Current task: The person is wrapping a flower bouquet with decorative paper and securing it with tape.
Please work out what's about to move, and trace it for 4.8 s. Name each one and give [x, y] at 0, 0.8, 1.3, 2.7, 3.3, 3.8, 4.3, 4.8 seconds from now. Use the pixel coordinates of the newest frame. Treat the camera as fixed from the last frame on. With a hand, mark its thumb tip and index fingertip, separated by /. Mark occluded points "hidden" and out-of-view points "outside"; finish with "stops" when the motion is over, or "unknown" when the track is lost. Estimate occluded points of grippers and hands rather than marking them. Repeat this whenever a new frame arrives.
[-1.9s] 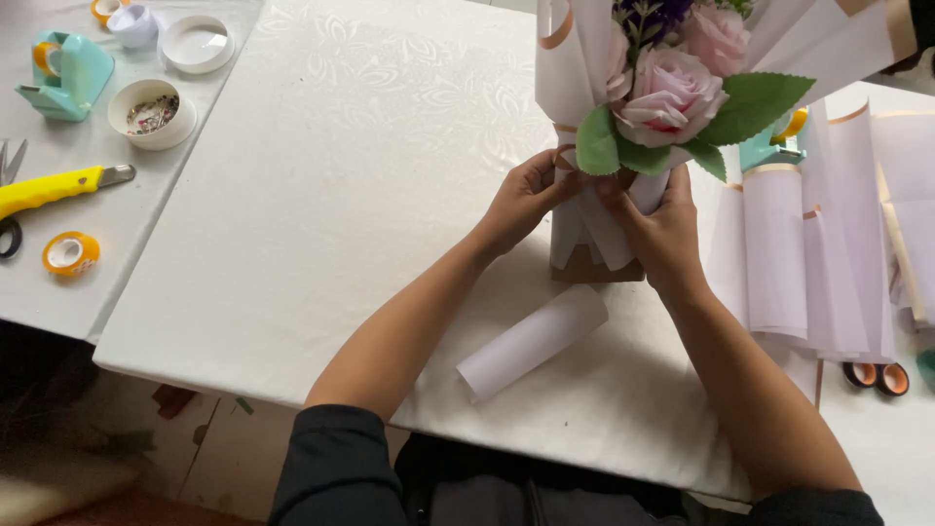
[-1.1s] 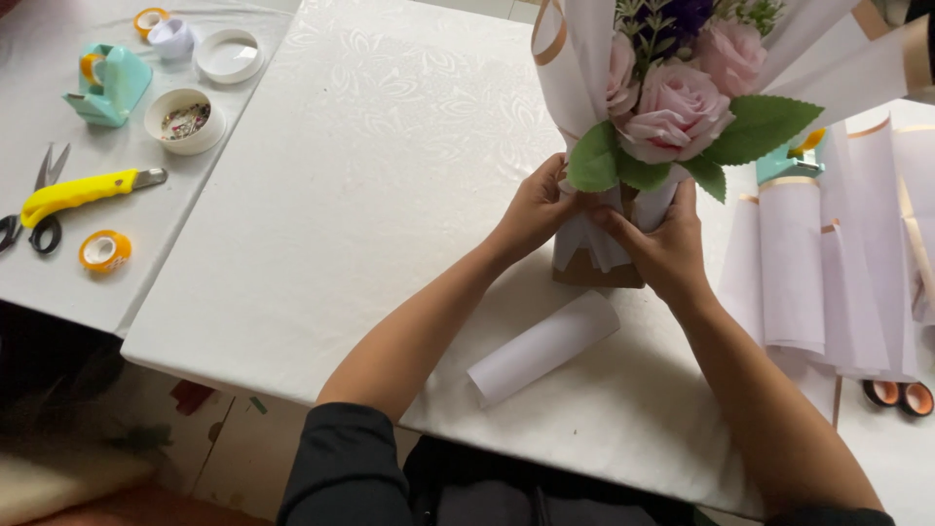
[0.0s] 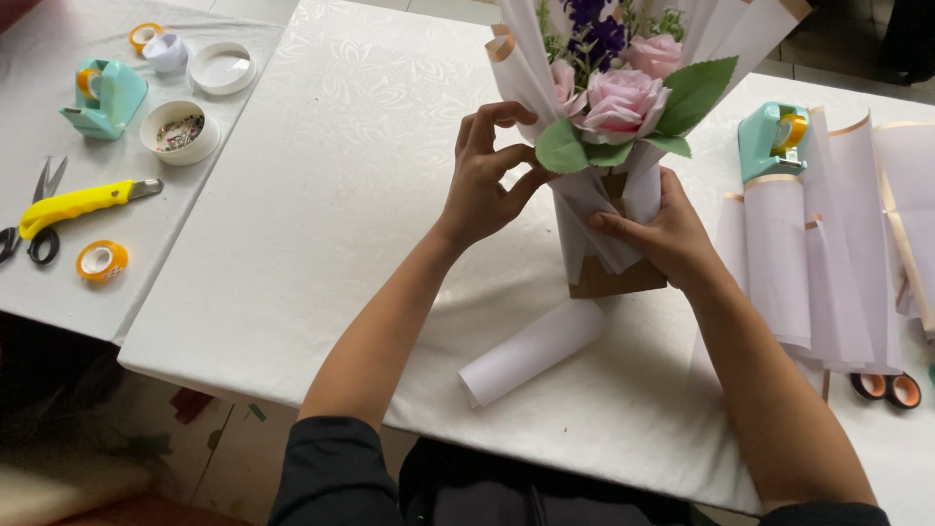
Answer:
paper-wrapped flower bouquet: [614, 117] [639, 107] [627, 115] [613, 118] [596, 92] [558, 64] [549, 65] [549, 72]
mint green tape dispenser: [773, 142] [773, 142] [773, 142] [773, 142] [773, 142] [760, 137] [763, 136] [761, 127]
left hand: [560, 169]/[538, 171] [590, 194]/[581, 175] [598, 209]/[587, 173] [580, 195]/[581, 172] [564, 179]/[567, 156] [540, 160]/[533, 145] [537, 153]/[533, 135] [535, 152]/[535, 139]
right hand: [579, 224]/[628, 176] [590, 214]/[628, 169] [575, 217]/[623, 173] [581, 202]/[623, 184] [792, 113]/[803, 118] [804, 109]/[802, 146] [797, 142]/[790, 156] [795, 148]/[796, 154]

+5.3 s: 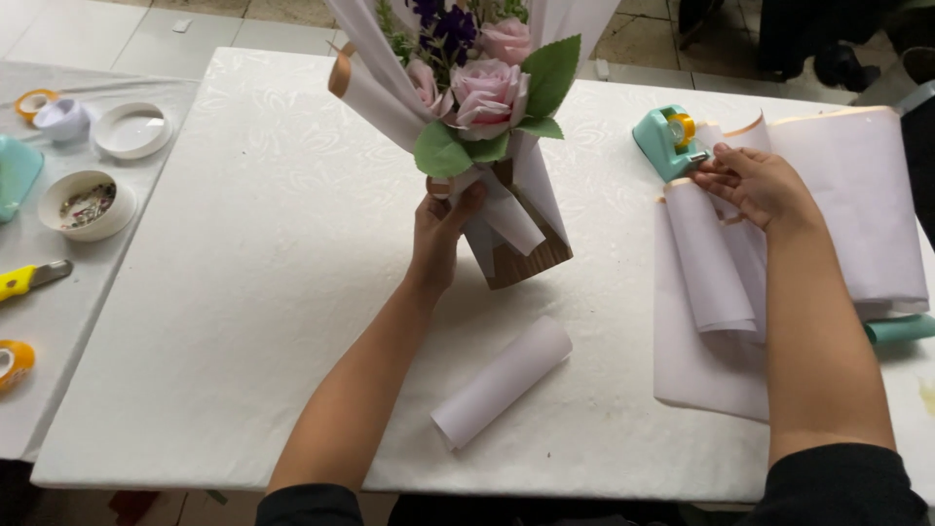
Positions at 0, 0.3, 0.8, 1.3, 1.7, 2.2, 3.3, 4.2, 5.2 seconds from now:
paper-wrapped flower bouquet: [479, 111] [475, 116] [478, 115] [488, 116] [502, 123] [511, 125] [522, 120] [510, 112] [487, 95]
left hand: [480, 190]/[477, 174] [480, 190]/[476, 174] [479, 195]/[481, 178] [486, 198]/[478, 180] [486, 201]/[478, 182] [495, 205]/[482, 184] [497, 210]/[489, 184] [489, 201]/[492, 194] [487, 195]/[485, 186]
right hand: [718, 147]/[713, 160] [705, 156]/[714, 171] [695, 169]/[701, 180] [603, 199]/[605, 199] [515, 199]/[519, 201] [521, 192]/[530, 204] [526, 201]/[570, 228] [591, 161]/[604, 154] [699, 124]/[701, 136]

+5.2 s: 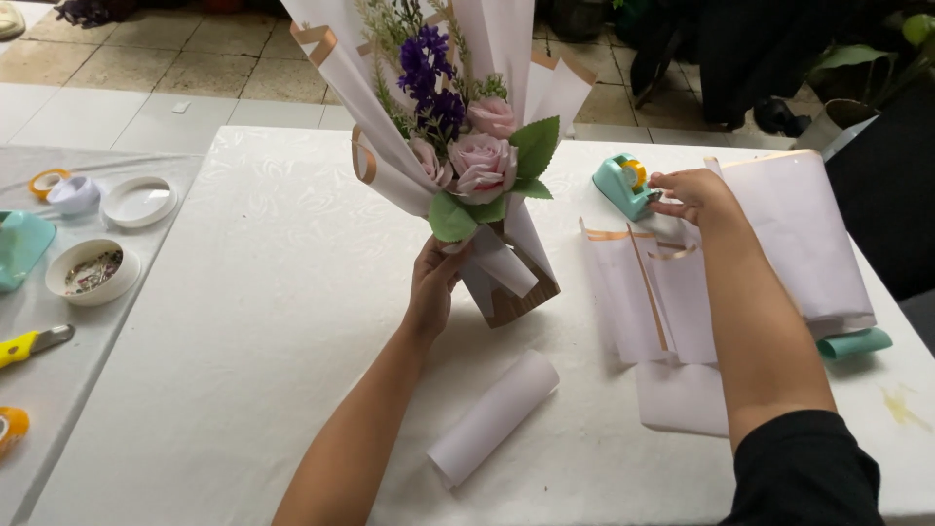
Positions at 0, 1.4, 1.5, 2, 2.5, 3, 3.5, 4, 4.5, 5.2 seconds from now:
paper-wrapped flower bouquet: [465, 158] [453, 157] [456, 157] [395, 168] [378, 182] [382, 193] [381, 182] [422, 211] [442, 241] [431, 238]
left hand: [470, 243]/[468, 235] [457, 244]/[455, 239] [457, 242]/[456, 231] [460, 243]/[449, 227] [466, 249]/[455, 233] [466, 249]/[453, 240] [461, 243]/[452, 236] [503, 262]/[494, 279] [529, 351]/[525, 347] [546, 246]/[544, 242]
right hand: [653, 173]/[656, 183] [658, 205]/[657, 219] [659, 207]/[656, 220] [493, 257]/[484, 259] [471, 239]/[462, 244] [482, 230]/[477, 248] [478, 241]/[477, 254] [517, 286]/[494, 282] [551, 277]/[527, 276] [556, 293]/[557, 301]

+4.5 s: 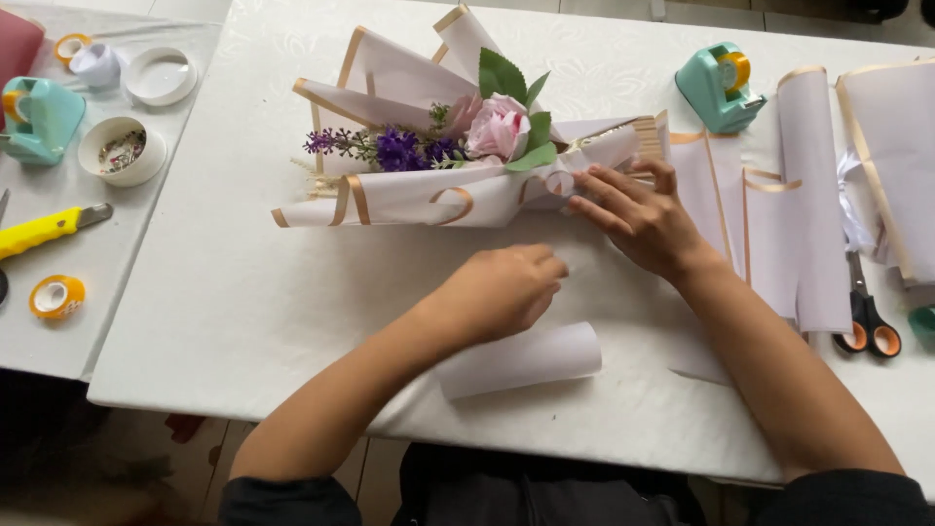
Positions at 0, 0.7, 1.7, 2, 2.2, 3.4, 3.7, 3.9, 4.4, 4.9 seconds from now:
paper-wrapped flower bouquet: [467, 146] [457, 142] [456, 143] [456, 142] [456, 141] [460, 144] [464, 139] [463, 143] [462, 141] [440, 150]
left hand: [553, 284]/[549, 280] [595, 161]/[594, 156] [580, 163]/[595, 156] [609, 158]/[601, 158] [616, 152]/[604, 156] [614, 160]/[606, 158] [599, 171]/[601, 158] [594, 162]/[596, 158] [514, 322]/[510, 312] [405, 259]/[404, 255]
right hand: [593, 201]/[563, 198] [596, 221]/[595, 231] [571, 196]/[560, 199] [569, 195]/[561, 201] [572, 197]/[562, 202] [562, 211]/[565, 235] [573, 217]/[583, 230] [580, 205]/[588, 233] [627, 146]/[615, 118] [525, 232]/[530, 209]

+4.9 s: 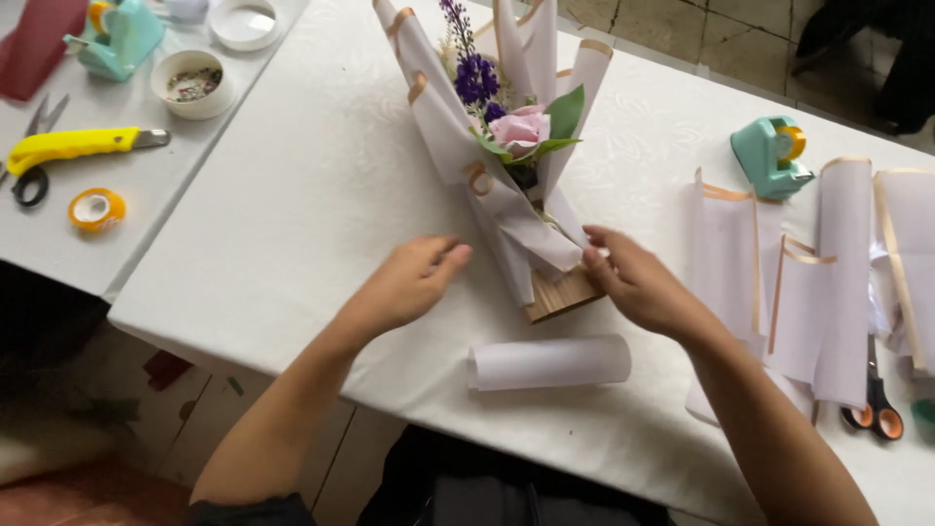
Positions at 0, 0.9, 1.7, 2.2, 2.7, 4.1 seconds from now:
paper-wrapped flower bouquet: [514, 153] [627, 101] [500, 84] [505, 111] stops
small lilac wrapping paper sheet: [549, 364] [549, 364] [591, 333] [640, 301] [592, 336] [586, 308]
left hand: [473, 247]/[462, 244] [577, 193]/[525, 122] [476, 140]/[419, 117] [649, 310]/[602, 266] [578, 299]/[590, 272] [577, 246]/[588, 238]
right hand: [588, 247]/[590, 228] [596, 240]/[623, 181] [595, 348]/[594, 331] [648, 293]/[632, 269] [672, 326]/[616, 309] [657, 324]/[644, 321]

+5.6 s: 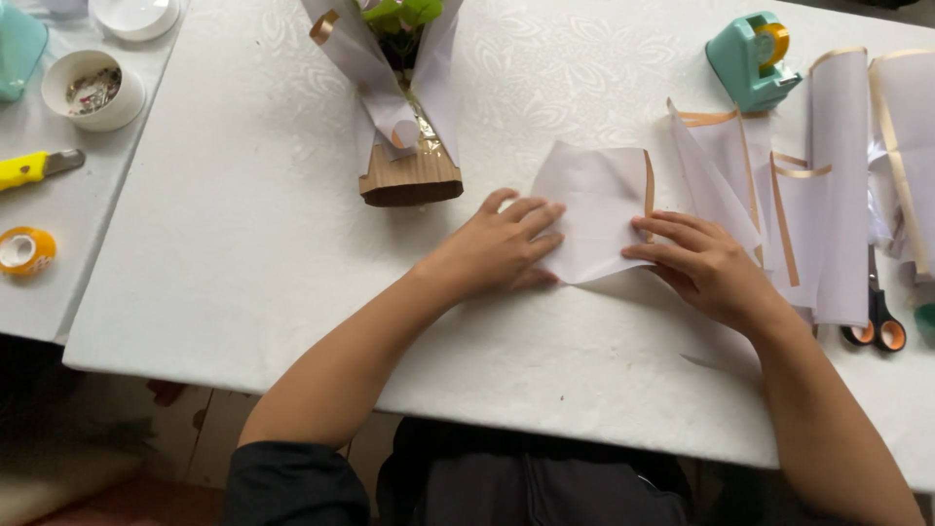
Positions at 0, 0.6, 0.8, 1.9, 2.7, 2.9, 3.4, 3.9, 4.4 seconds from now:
small lilac wrapping paper sheet: [592, 212] [594, 198] [592, 198] [601, 204] [612, 257] [603, 266] [605, 233] [600, 234] [600, 241]
left hand: [556, 280]/[554, 238] [545, 225]/[535, 226] [545, 231]/[533, 233] [555, 231]/[545, 197] [546, 223]/[543, 239] [514, 228]/[525, 250] [553, 237]/[542, 240] [547, 241]/[556, 194] [537, 222]/[548, 221]
right hand: [646, 264]/[628, 252] [640, 224]/[654, 224] [638, 226]/[654, 231] [636, 222]/[652, 231] [680, 237]/[657, 247] [684, 259]/[649, 258] [648, 235]/[661, 252] [644, 242]/[659, 217] [656, 238]/[653, 231]

